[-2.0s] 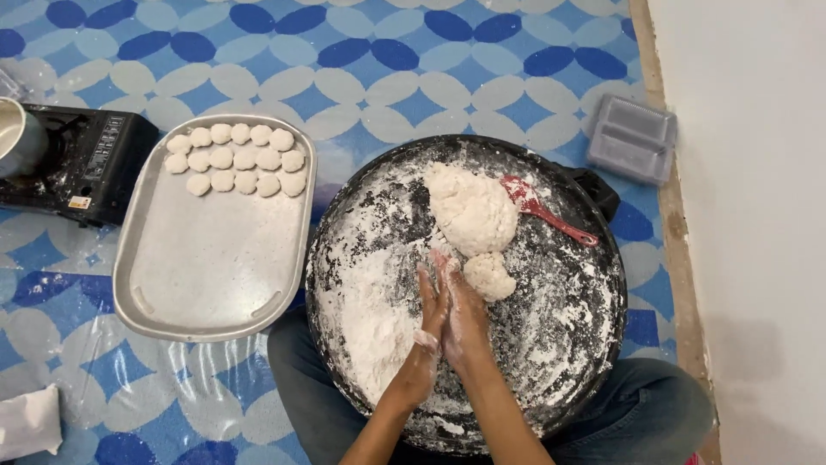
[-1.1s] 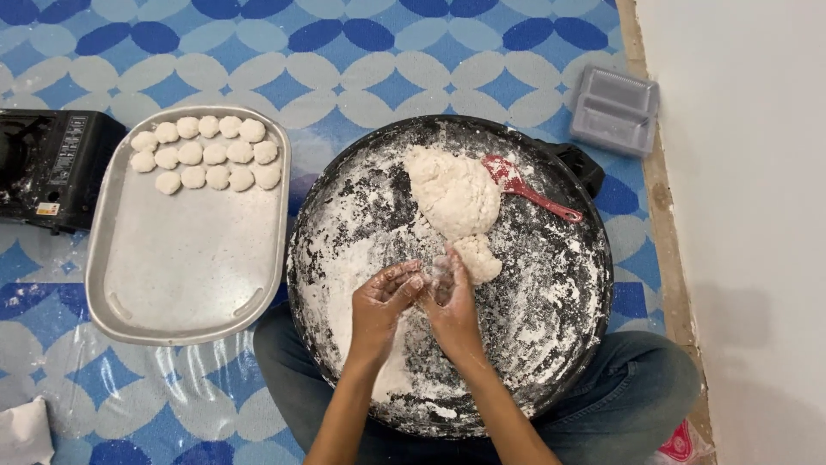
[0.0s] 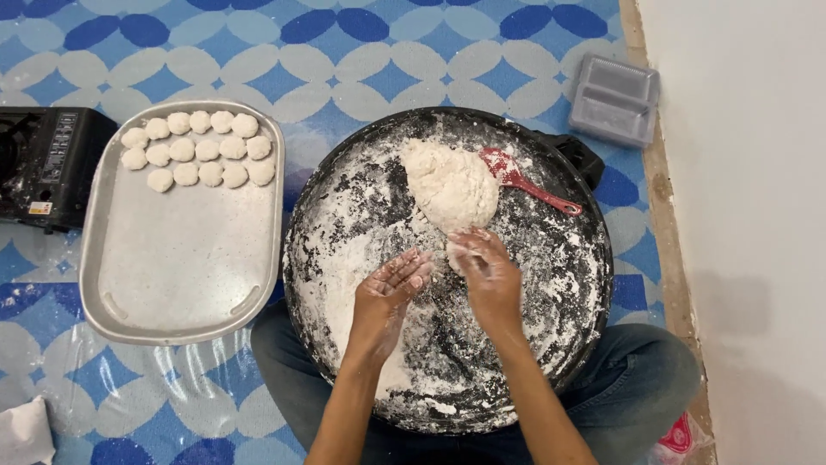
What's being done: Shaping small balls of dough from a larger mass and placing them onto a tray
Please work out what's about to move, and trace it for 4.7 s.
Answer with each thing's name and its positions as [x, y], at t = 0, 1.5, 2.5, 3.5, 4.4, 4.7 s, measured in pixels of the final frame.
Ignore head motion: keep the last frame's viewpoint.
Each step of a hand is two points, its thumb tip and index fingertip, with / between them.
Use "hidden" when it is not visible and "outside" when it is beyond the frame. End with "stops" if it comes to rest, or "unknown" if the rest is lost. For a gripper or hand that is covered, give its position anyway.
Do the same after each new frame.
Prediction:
left hand: [420, 280]/[413, 253] [423, 270]/[418, 250] [385, 289]/[435, 267] [397, 327]/[417, 266] [386, 282]/[418, 247] [343, 265]/[370, 220]
right hand: [459, 258]/[458, 239] [466, 268]/[471, 247] [445, 297]/[455, 253] [457, 269]/[435, 247] [423, 273]/[420, 221] [410, 289]/[408, 233]

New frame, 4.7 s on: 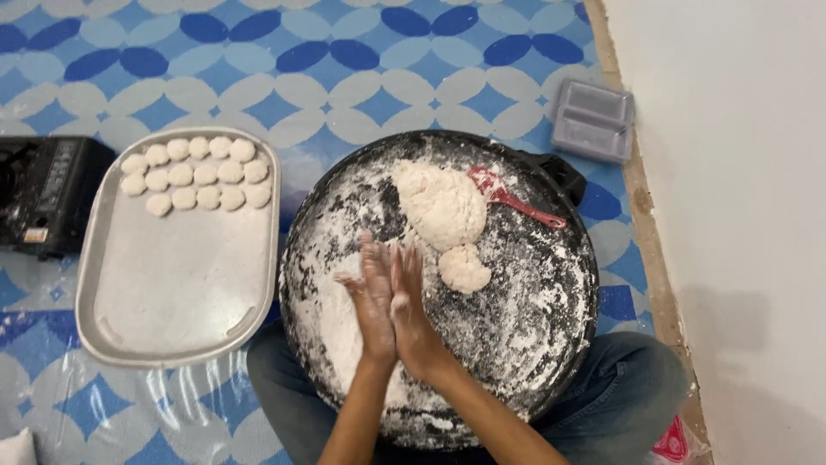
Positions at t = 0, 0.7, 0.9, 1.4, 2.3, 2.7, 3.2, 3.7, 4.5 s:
medium lump of dough: [465, 269] [465, 269] [467, 272] [481, 282] [458, 285] [443, 274] [425, 277] stops
left hand: [336, 279]/[361, 236] [435, 275]/[415, 257] [429, 274]/[415, 256] [408, 251]/[398, 228] [444, 294]/[442, 258] [383, 271]/[378, 257] [368, 276]/[364, 257] [382, 274]/[380, 266] [400, 268]/[399, 272]
right hand: [401, 298]/[399, 246] [471, 293]/[494, 251] [475, 282]/[503, 242] [458, 302]/[493, 260] [461, 335]/[457, 276] [454, 301]/[444, 267] [438, 301]/[441, 259] [449, 311]/[448, 275] [448, 309]/[437, 269]

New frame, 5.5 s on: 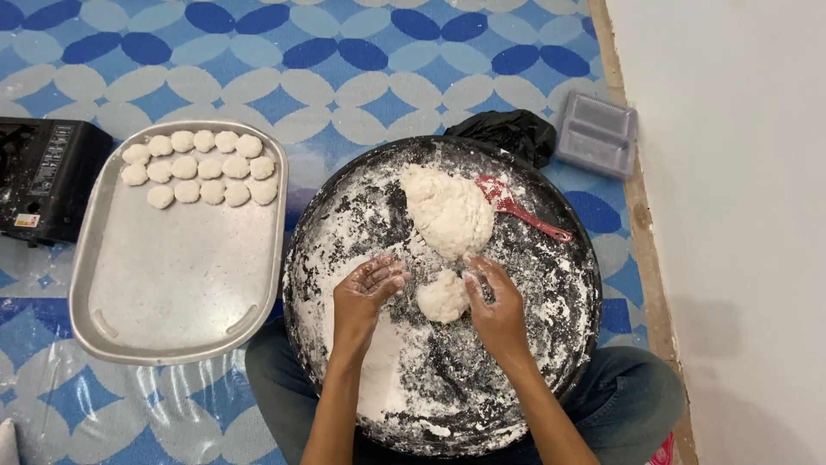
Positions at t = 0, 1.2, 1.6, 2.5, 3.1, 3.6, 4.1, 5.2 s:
left hand: [401, 286]/[387, 260] [420, 287]/[418, 282] [427, 305]/[415, 276] [452, 344]/[455, 286] [454, 347]/[455, 284] [439, 332]/[423, 253] [456, 317]/[434, 262] [436, 332]/[431, 263]
right hand: [471, 282]/[471, 261] [460, 323]/[456, 279] [451, 334]/[447, 284] [447, 300]/[476, 255] [459, 310]/[495, 249] [456, 306]/[496, 241] [455, 302]/[485, 247] [458, 324]/[445, 271]

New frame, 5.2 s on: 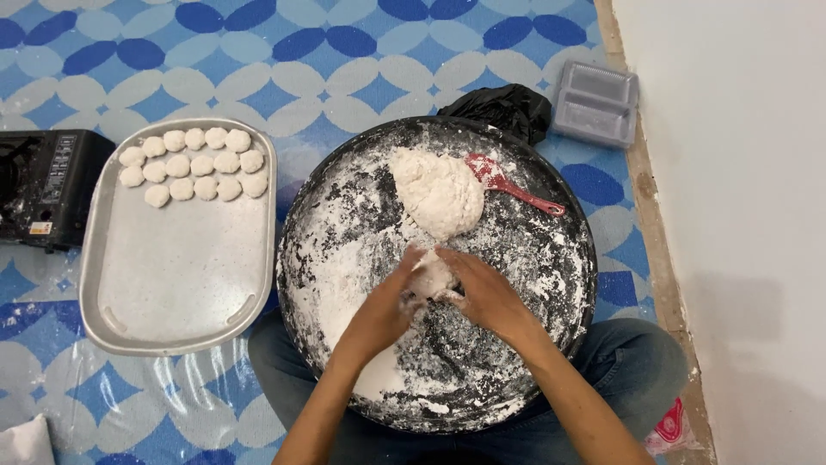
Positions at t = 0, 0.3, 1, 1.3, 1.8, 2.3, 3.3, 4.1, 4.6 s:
medium lump of dough: [432, 275] [431, 263] [429, 276] [431, 263] [444, 269] [458, 266] [462, 256] [453, 283] [455, 286]
left hand: [425, 312]/[418, 245] [416, 282]/[393, 238] [408, 270]/[404, 254] [387, 268]/[386, 246] [410, 269]/[403, 254] [446, 295]/[437, 257] [449, 275]/[454, 257] [420, 269]/[413, 253] [438, 299]/[432, 264]
right hand: [449, 304]/[434, 252] [447, 280]/[446, 232] [434, 306]/[428, 264] [447, 279]/[437, 254] [465, 269]/[451, 241] [462, 299]/[464, 244] [477, 274]/[461, 251] [467, 284]/[468, 268] [463, 291]/[458, 266]

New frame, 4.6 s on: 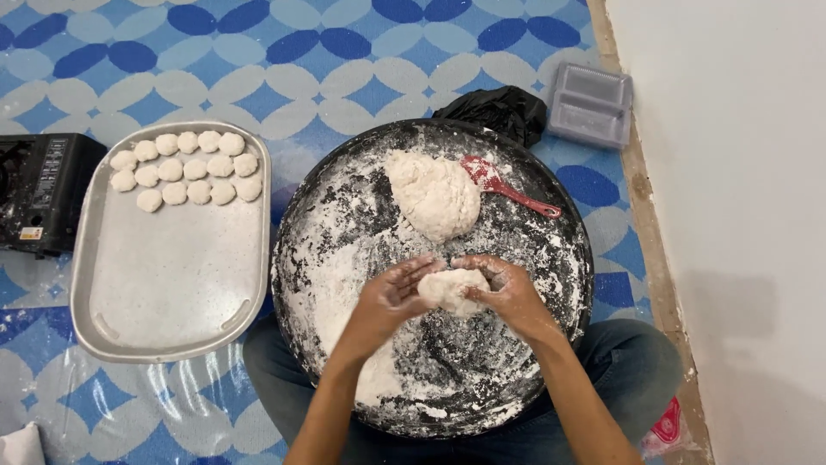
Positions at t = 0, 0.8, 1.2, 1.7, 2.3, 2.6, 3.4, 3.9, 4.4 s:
medium lump of dough: [454, 289] [475, 296] [499, 264] [473, 260] [476, 271] stops
small piece of dough: hidden [398, 302] [382, 309] [393, 285] [443, 287] [454, 310] [419, 318] [473, 331] [469, 313]
left hand: [437, 303]/[431, 268] [387, 302]/[394, 287] [330, 272]/[381, 282] [393, 265]/[402, 265] [431, 299]/[434, 261] [407, 285]/[402, 254] [363, 287]/[397, 248] [360, 274]/[383, 252] [358, 270]/[376, 256]
right hand: [462, 295]/[458, 269] [501, 287]/[496, 273] [511, 272]/[507, 252] [474, 285]/[465, 270] [461, 268]/[440, 269] [446, 323]/[447, 296] [457, 326]/[443, 290] [469, 376]/[471, 322] [458, 357]/[482, 302]

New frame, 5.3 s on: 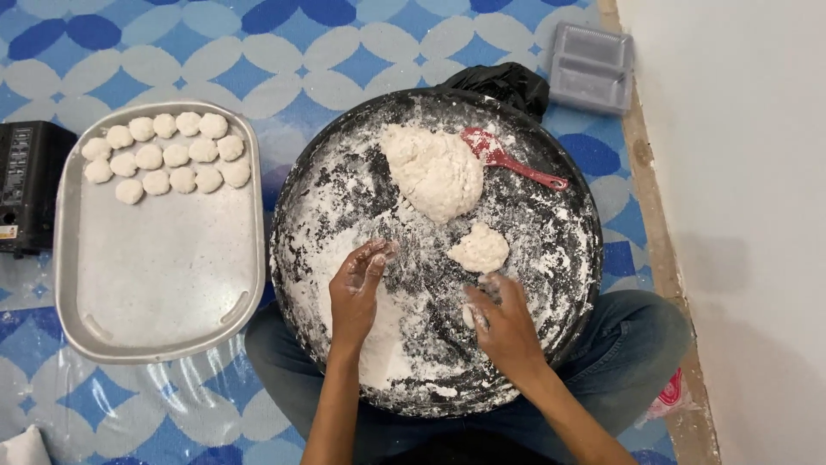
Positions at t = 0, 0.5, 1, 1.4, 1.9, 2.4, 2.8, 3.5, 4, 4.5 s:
small piece of dough: [471, 314] [447, 300] [422, 284] [421, 269] [425, 277] [429, 285] hidden hidden hidden hidden
left hand: [378, 260]/[380, 246] [379, 258]/[382, 244] [351, 258]/[365, 242] [346, 252]/[362, 236] [333, 254]/[354, 236] [331, 257]/[351, 240] [368, 253]/[355, 238] [359, 258]/[343, 242] [354, 259]/[356, 245] [320, 288]/[379, 234]
right hand: [476, 320]/[460, 285] [402, 337]/[414, 279] [416, 325]/[421, 276] [409, 300]/[424, 247] [376, 288]/[388, 235] [412, 321]/[427, 264] [388, 326]/[391, 270] [382, 311]/[378, 265] [393, 286]/[385, 249] [401, 281]/[402, 236]

